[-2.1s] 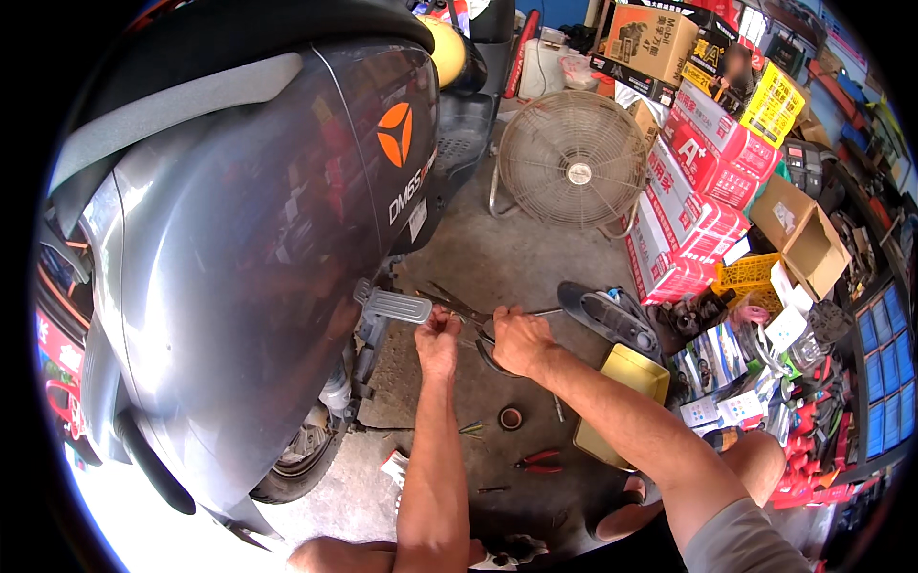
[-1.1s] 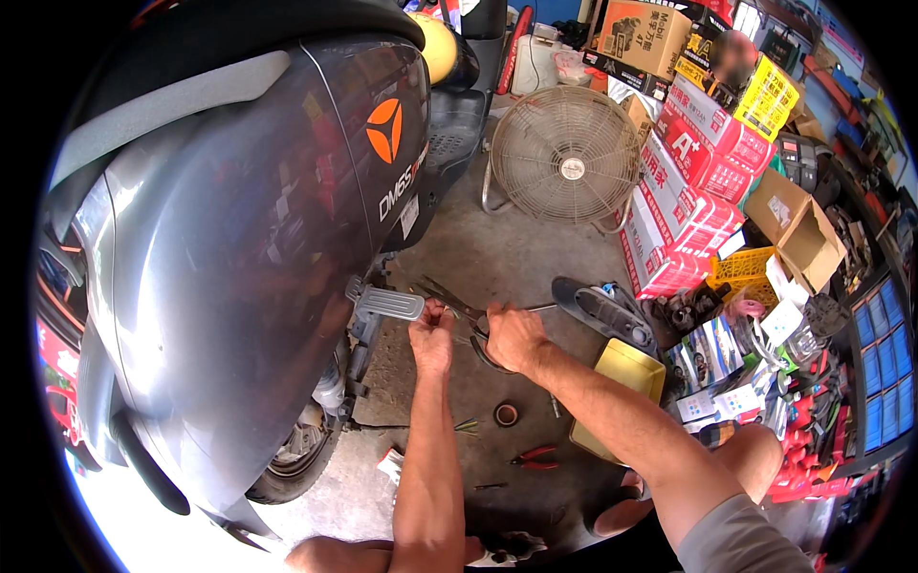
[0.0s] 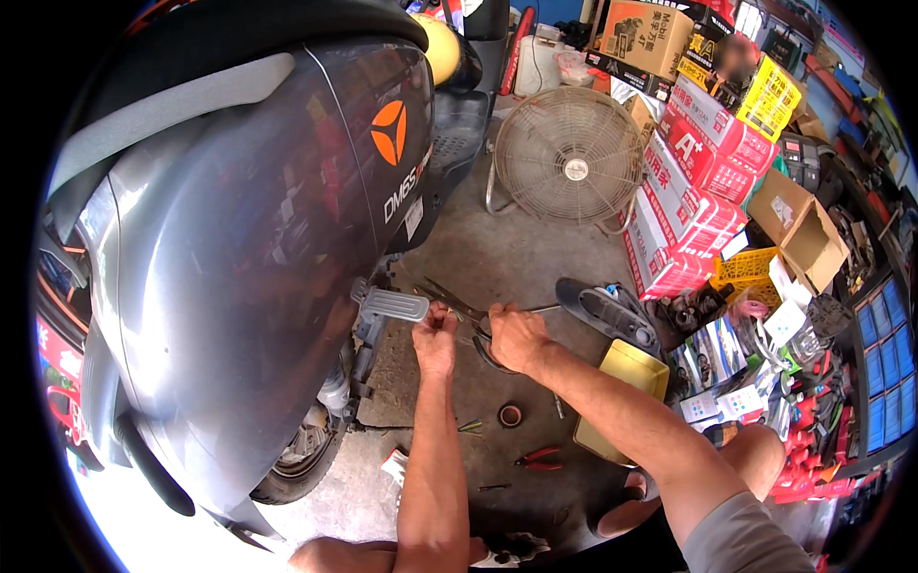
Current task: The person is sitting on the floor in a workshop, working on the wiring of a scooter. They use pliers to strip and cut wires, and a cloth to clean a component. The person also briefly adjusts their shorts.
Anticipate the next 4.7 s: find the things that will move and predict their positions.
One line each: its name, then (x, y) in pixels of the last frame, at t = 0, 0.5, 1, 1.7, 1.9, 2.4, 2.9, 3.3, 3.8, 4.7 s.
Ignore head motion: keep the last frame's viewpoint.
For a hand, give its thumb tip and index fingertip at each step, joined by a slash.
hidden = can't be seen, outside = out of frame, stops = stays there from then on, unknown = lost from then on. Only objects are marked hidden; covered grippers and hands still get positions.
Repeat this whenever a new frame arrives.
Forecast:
large black-handled scissors: (478, 318) (509, 357) (536, 404) (529, 408) stops
left hand: (454, 315)/(449, 310) (450, 316)/(447, 309) (442, 320)/(441, 311) (438, 318)/(436, 313) (434, 318)/(432, 312) (440, 321)/(439, 314) stops
right hand: (493, 338)/(504, 319) (507, 371)/(521, 367) (540, 407)/(553, 401) (449, 315)/(452, 325) (450, 316)/(453, 326) (445, 327)/(451, 326) (433, 329)/(443, 329) (457, 316)/(457, 323) (453, 328)/(458, 321) (456, 321)/(456, 320)

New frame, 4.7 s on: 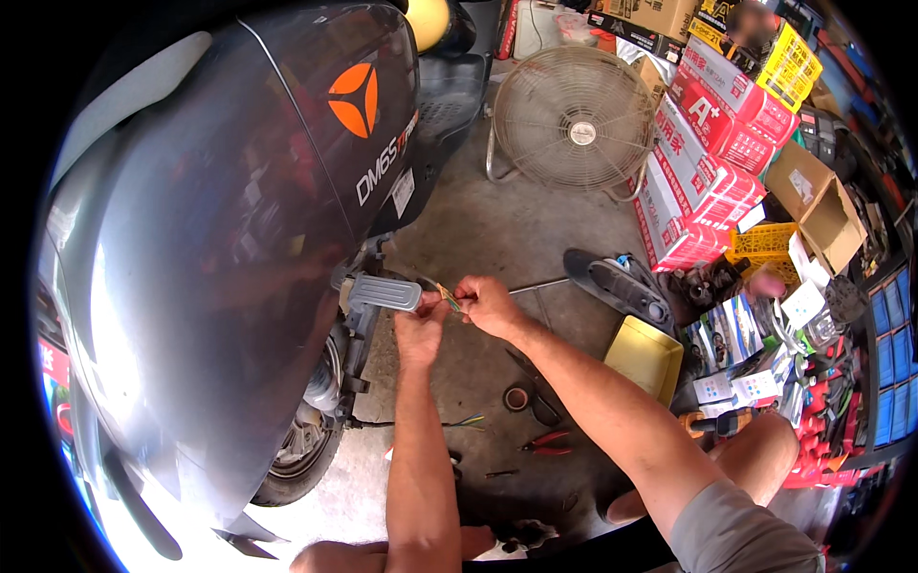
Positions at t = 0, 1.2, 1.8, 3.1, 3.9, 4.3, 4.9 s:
scooter cable with coloured wire ends: (443, 292) (438, 290) (451, 296) (450, 302) (439, 290) (421, 295) (417, 298)
left hand: (446, 304)/(442, 297) (447, 304)/(444, 300) (447, 307)/(444, 298) (443, 302)/(441, 298) (440, 305)/(441, 297) (419, 313)/(420, 311) (405, 312)/(406, 309)
right hand: (456, 302)/(456, 300) (456, 292)/(454, 291) (454, 285)/(458, 281) (454, 293)/(457, 301) (444, 291)/(446, 308) (433, 296)/(436, 316) (436, 299)/(440, 317)

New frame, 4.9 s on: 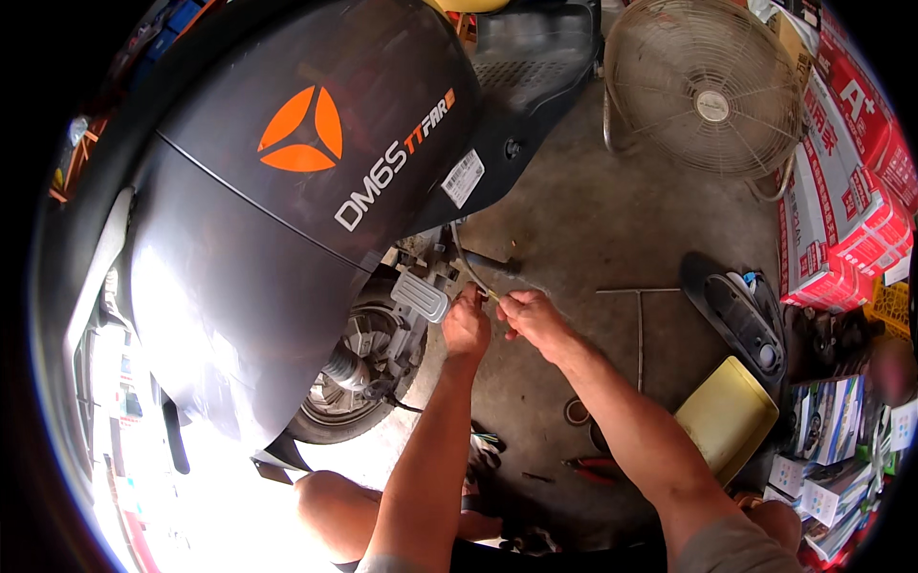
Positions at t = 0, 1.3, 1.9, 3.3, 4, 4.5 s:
large black-handled scissors: (598, 434) (598, 434) (598, 434) (561, 356) (550, 320) (543, 307)
scooter cable with coloured wire ends: (486, 289) (505, 287) (529, 281) stops
left hand: (477, 300)/(480, 296) (492, 302)/(497, 297) (504, 290)/(504, 289) (504, 293)/(499, 284) (501, 296)/(504, 294) (502, 299)/(505, 296)
right hand: (500, 298)/(500, 318) (508, 292)/(507, 311) (592, 342)/(590, 355) (561, 373)/(575, 369) (553, 338)/(569, 322) (555, 324)/(568, 313)

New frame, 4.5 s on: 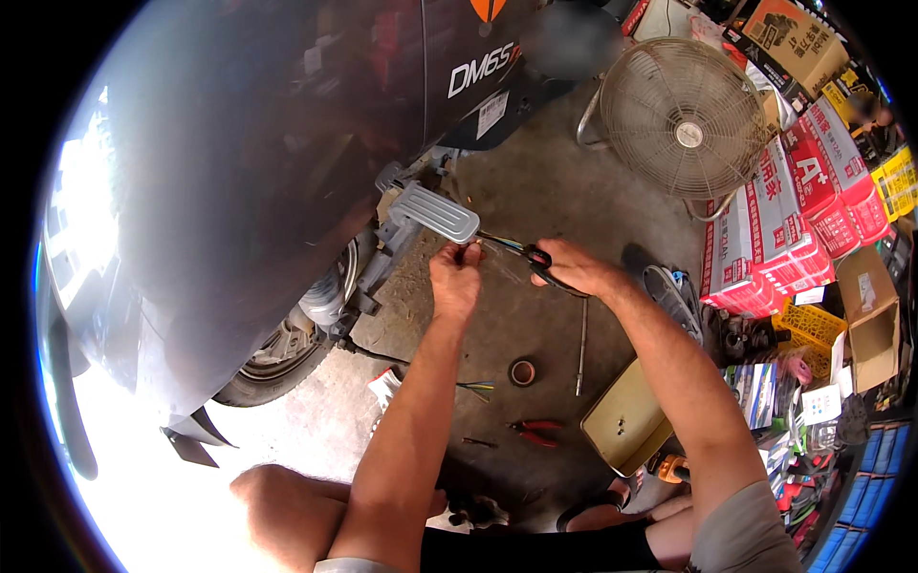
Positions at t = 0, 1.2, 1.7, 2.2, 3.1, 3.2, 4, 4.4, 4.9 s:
large black-handled scissors: (534, 256) (584, 298) (565, 353) (571, 344) (652, 355) stops
scooter cable with coloured wire ends: (489, 238) (481, 240) (481, 245) (465, 229) (465, 238) (464, 237) (470, 241) (457, 209) (459, 218)
white work glove with red cuff: (386, 393) (386, 393) (386, 393) (386, 393) (564, 257) (554, 246) (517, 296) (562, 236) (522, 222)
left hand: (475, 245)/(478, 243) (472, 286)/(465, 285) (476, 226)/(489, 226) (474, 237)/(478, 230) (465, 227)/(465, 231) (465, 227)/(466, 230) (474, 229)/(477, 231) (472, 225)/(473, 231) (475, 224)/(479, 234)
right hand: (535, 276)/(544, 268) (602, 305)/(607, 298) (558, 361)/(572, 362) (556, 369)/(557, 355) (517, 278)/(520, 274) (508, 265)/(512, 259) (490, 273)/(483, 282) (521, 253)/(523, 253) (502, 232)/(501, 237)

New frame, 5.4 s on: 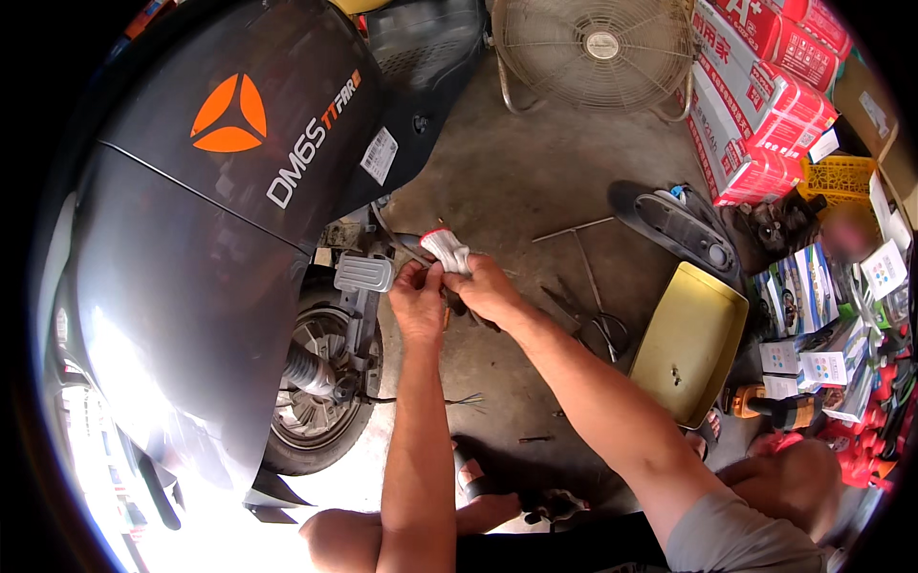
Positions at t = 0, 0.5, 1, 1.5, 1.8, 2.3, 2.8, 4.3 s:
scooter cable with coloured wire ends: (419, 256) (429, 254) (438, 265) (437, 257) (433, 270) (433, 265) (421, 248) (422, 266)
white work glove with red cuff: (449, 255) (460, 251) (486, 242) (468, 247) (513, 233) (451, 254) (442, 253) (467, 251)
left hand: (439, 263)/(437, 265) (447, 265)/(449, 268) (445, 269)/(445, 277) (434, 271)/(440, 283) (428, 269)/(438, 272) (440, 270)/(444, 266) (446, 274)/(450, 260) (414, 261)/(422, 256)
right hand: (447, 276)/(452, 273) (463, 279)/(459, 272) (484, 257)/(479, 259) (463, 264)/(465, 271) (505, 243)/(503, 250) (469, 238)/(457, 252) (448, 263)/(452, 261) (469, 251)/(478, 263)

